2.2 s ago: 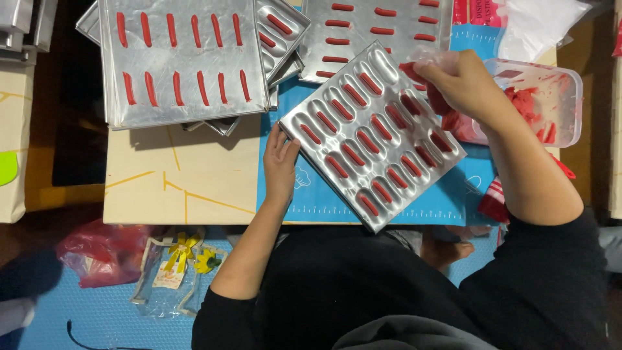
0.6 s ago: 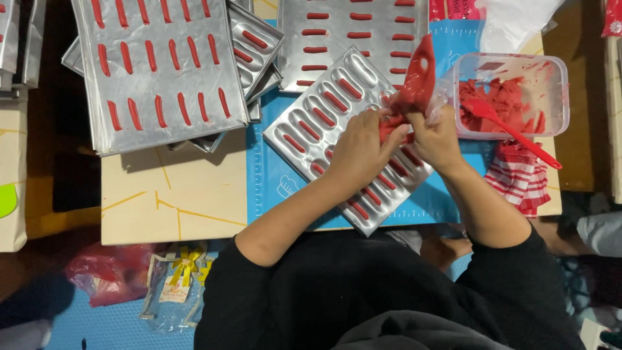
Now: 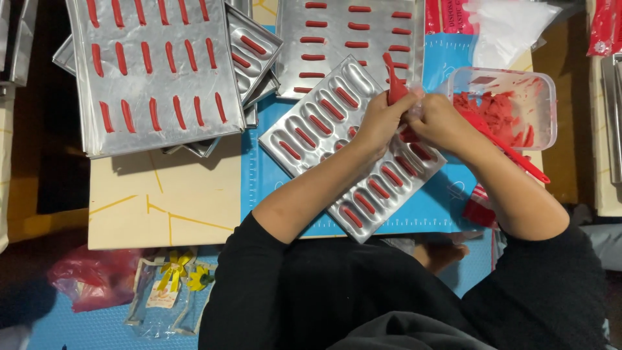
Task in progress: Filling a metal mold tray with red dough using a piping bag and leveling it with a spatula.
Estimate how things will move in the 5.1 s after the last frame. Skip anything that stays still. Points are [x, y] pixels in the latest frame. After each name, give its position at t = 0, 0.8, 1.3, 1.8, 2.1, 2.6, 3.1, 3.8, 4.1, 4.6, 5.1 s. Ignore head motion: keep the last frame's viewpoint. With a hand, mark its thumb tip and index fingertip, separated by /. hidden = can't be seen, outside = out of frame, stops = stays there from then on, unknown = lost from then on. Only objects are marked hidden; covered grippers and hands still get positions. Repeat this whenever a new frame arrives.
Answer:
piping bag with red dough: [401, 95] [407, 94] [398, 85] [390, 83] [390, 83] [388, 84] [390, 86] [391, 90] [393, 91] [397, 93] [389, 97]
left hand: [418, 95]/[413, 98] [401, 76]/[399, 76] [389, 76]/[370, 81] [374, 66]/[379, 76] [378, 68]/[380, 79] [370, 67]/[376, 75] [368, 68]/[374, 78] [369, 70]/[375, 84] [371, 73]/[378, 84] [376, 79]/[384, 85] [373, 114]/[392, 116]
right hand: [401, 118]/[412, 123] [400, 112]/[404, 108] [400, 96]/[408, 103] [407, 96]/[409, 100] [407, 97]/[407, 101] [405, 96]/[406, 99] [405, 101]/[406, 102] [409, 104]/[409, 107] [403, 104]/[411, 109] stops

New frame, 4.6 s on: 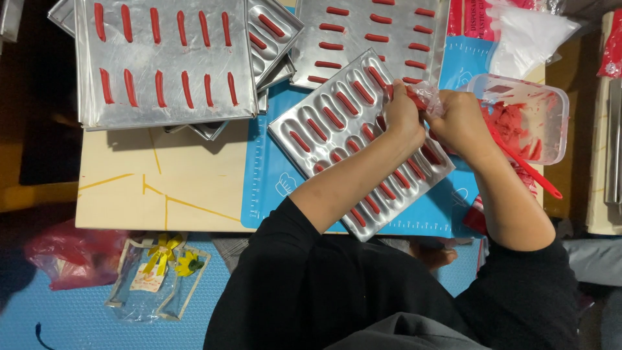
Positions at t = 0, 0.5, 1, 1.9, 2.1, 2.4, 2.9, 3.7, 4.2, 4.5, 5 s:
metal mold tray with oval cavities: [363, 145] [363, 145] [363, 145] [363, 145] [365, 146] [366, 147] [363, 148] [354, 153] [355, 160] stops
piping bag with red dough: [416, 96] [409, 101] [407, 98] [406, 101] [403, 100] [424, 95] [593, 93] [541, 116] [570, 113] stops
red silicone spatula: [517, 159] [517, 159] [517, 159] [517, 159] [517, 159] [517, 159] [517, 159] [517, 159] [517, 159] [526, 156] [571, 158]
left hand: [397, 79]/[403, 87] [392, 116]/[408, 120] [276, 177]/[279, 175] [290, 168]/[297, 161] [289, 164]/[296, 158] [287, 162]/[297, 153] [292, 164]/[291, 143] [289, 137]/[299, 132] [294, 129]/[305, 128] stops
right hand: [420, 111]/[434, 118] [424, 113]/[430, 118] [428, 103]/[429, 105] [429, 108]/[426, 111] [429, 100]/[426, 103] [447, 93]/[447, 90] [604, 108]/[612, 88] [574, 89]/[608, 96] [554, 173]/[572, 159] [530, 183]/[530, 166] [577, 160]/[588, 158]

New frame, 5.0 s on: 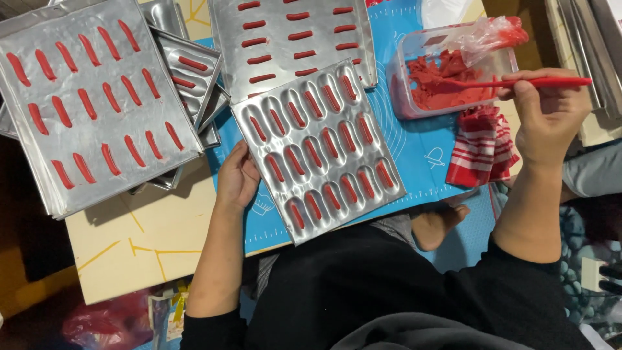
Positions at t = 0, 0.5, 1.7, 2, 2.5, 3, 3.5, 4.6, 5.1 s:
red silicone spatula: [505, 84] [500, 52] outside outside [471, 45] [469, 91] [490, 91] [511, 85] [528, 102]
left hand: [242, 145]/[253, 139] [262, 166]/[242, 142] [407, 94]/[393, 59] [406, 92]/[391, 57] [409, 92]/[393, 52] [407, 83]/[389, 51] [408, 87]/[393, 51] [407, 86]/[393, 53] [404, 87]/[391, 56]
right hand: [520, 81]/[530, 75] [510, 44]/[524, 36] outside outside [486, 45]/[505, 39] [483, 89]/[499, 89] [510, 86]/[530, 87] [529, 91]/[543, 77] [553, 105]/[573, 93]

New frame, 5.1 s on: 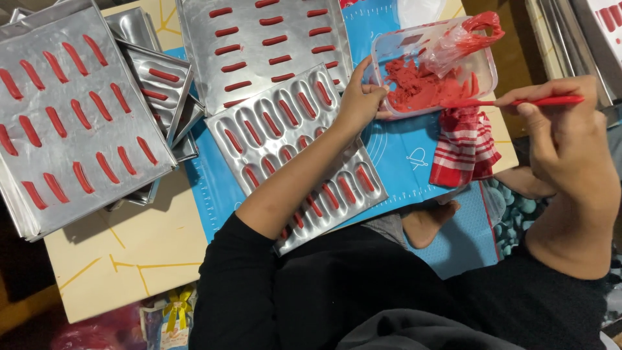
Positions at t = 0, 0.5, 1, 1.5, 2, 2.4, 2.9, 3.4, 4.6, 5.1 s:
red silicone spatula: [505, 102] [474, 92] [428, 51] [429, 17] [434, 72] [458, 88] [442, 91] [473, 95] [526, 105] [506, 104]
right hand: [531, 103]/[549, 90] [479, 86]/[490, 76] [431, 34]/[439, 25] outside [447, 70]/[448, 70] [474, 83]/[486, 76] [448, 99]/[455, 94] [491, 105]/[497, 92] [552, 100]/[572, 97] [531, 93]/[548, 98]

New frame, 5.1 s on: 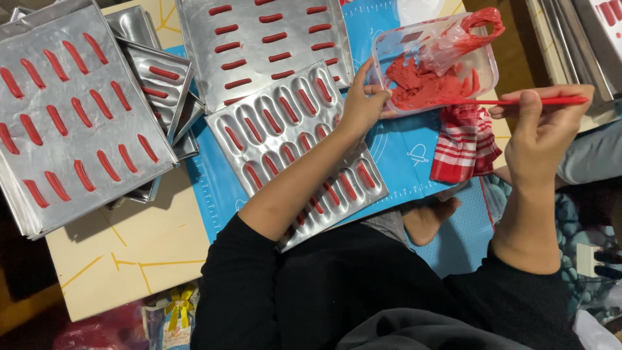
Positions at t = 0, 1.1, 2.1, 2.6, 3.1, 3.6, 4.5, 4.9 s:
red silicone spatula: [505, 102] [503, 108] [494, 98] [442, 75] [462, 89] [469, 91] [473, 93] [464, 79]
left hand: [388, 96]/[370, 59] [388, 95]/[371, 60] [386, 97]/[369, 60] [386, 96]/[372, 60] [386, 98]/[370, 63] [387, 99]/[370, 65] [331, 111]/[326, 79] [233, 179]/[221, 160]
right hand: [530, 91]/[548, 95] [532, 115]/[546, 112] [519, 88]/[527, 80] [454, 77]/[453, 68] [508, 91]/[492, 87] [521, 93]/[504, 88] [516, 104]/[515, 99] [500, 79]/[510, 72]

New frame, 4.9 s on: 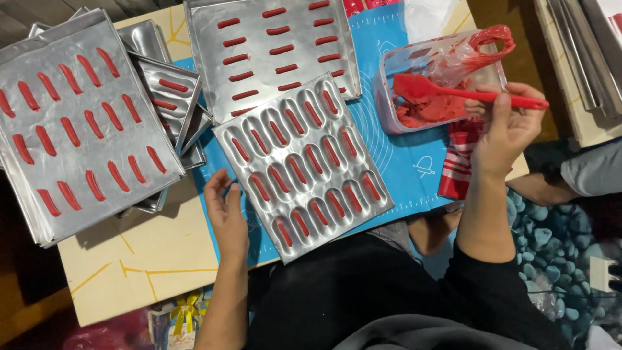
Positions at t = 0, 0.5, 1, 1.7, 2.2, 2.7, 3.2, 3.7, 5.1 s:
metal mold tray with oval cavities: [302, 166] [304, 169] [301, 164] [290, 127] [285, 127] [284, 127] [281, 126] [278, 124] [276, 124]
red silicone spatula: [466, 94] [477, 89] [495, 83] [450, 69] [429, 66] [429, 67] [429, 75] [394, 94] [404, 97]
left hand: [237, 188]/[225, 170] [229, 182]/[225, 167] [228, 158]/[237, 155] [205, 132]/[212, 113] [201, 136]/[205, 110] [200, 137]/[204, 111] [194, 135]/[198, 109] [191, 134]/[194, 108] [190, 134]/[193, 107]
right hand: [503, 95]/[513, 88] [510, 87]/[517, 81] [564, 77]/[568, 71] [490, 50]/[502, 42] [460, 46]/[470, 32] [458, 46]/[468, 33] [440, 78]/[468, 64] [386, 108]/[414, 94] [419, 107]/[447, 98]

